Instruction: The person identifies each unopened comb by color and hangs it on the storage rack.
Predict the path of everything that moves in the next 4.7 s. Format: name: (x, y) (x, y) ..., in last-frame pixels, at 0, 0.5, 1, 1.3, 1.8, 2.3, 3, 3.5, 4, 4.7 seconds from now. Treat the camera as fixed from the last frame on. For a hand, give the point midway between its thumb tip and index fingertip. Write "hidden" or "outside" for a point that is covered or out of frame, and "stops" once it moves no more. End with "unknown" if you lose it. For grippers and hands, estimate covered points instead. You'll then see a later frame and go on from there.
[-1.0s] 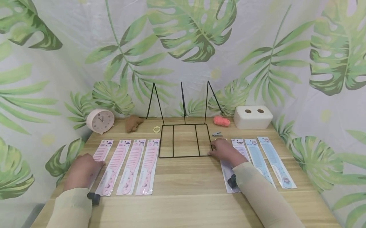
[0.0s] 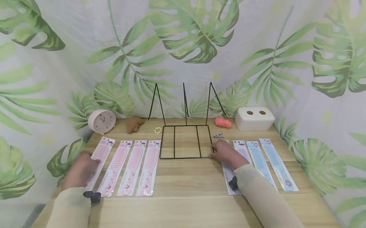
pink comb in packaging: (97, 165) (106, 140) (125, 142) (133, 140) (134, 140) (148, 119) (156, 109) (160, 107) stops
left hand: (89, 154) (98, 135) (117, 139) (124, 138) (125, 137) (139, 115) (146, 112) (148, 115) (147, 116) (112, 160)

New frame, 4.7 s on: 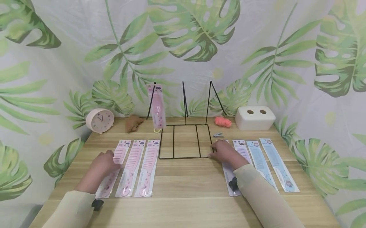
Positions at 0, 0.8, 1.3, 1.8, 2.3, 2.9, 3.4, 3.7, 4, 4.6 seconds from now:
pink comb in packaging: (116, 167) (112, 166) (116, 146) (136, 142) (140, 141) (152, 121) (158, 114) (158, 111) (157, 109) (158, 107)
left hand: (111, 160) (102, 161) (105, 146) (125, 143) (128, 141) (141, 121) (145, 115) (145, 115) (146, 116) (142, 132)

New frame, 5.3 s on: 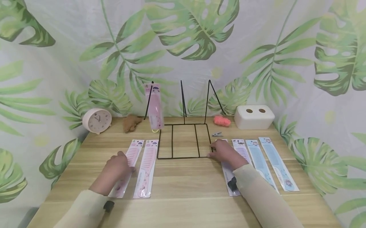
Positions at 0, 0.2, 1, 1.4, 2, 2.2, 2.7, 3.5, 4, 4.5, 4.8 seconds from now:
pink comb in packaging: (129, 165) (126, 164) (120, 159) (130, 145) (139, 140) (139, 140) (146, 127) (153, 115) (155, 109) stops
left hand: (122, 163) (116, 162) (111, 151) (120, 143) (128, 140) (128, 139) (134, 128) (141, 115) (144, 116) (144, 120) (147, 147)

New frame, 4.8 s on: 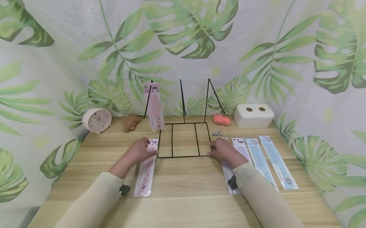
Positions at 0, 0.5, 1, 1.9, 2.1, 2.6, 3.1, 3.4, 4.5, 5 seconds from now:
pink comb in packaging: (146, 167) (140, 163) (125, 165) (122, 138) (128, 139) (140, 138) (144, 137) (145, 137) (152, 117) (153, 113)
left hand: (147, 146) (128, 163) (112, 163) (113, 140) (120, 141) (131, 140) (134, 139) (135, 138) (140, 118) (143, 118)

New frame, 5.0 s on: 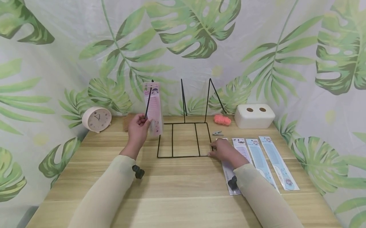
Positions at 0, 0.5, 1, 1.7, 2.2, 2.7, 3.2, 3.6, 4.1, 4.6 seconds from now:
blue comb in packaging: (278, 162) (278, 162) (278, 162) (278, 162) (278, 162) (278, 162) (278, 162) (278, 162) (275, 159) (279, 148)
left hand: (143, 118) (144, 118) (143, 122) (156, 147) stops
right hand: (202, 150) (202, 150) (202, 149) (203, 152) (203, 152) (203, 150) (231, 137) (265, 147) (269, 153) (278, 140)

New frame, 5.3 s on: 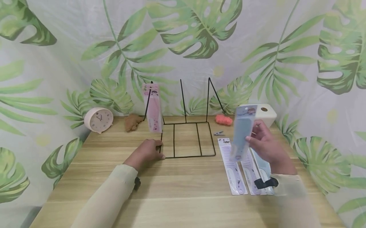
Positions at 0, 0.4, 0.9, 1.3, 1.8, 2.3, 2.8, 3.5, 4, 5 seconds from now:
blue comb in packaging: (242, 133) (210, 138) (194, 140) (194, 140) (189, 126) (184, 114) (183, 109) (180, 107) stops
right hand: (240, 133) (209, 138) (193, 139) (193, 138) (186, 122) (182, 109) (181, 108) (179, 108) (179, 108) (238, 136)

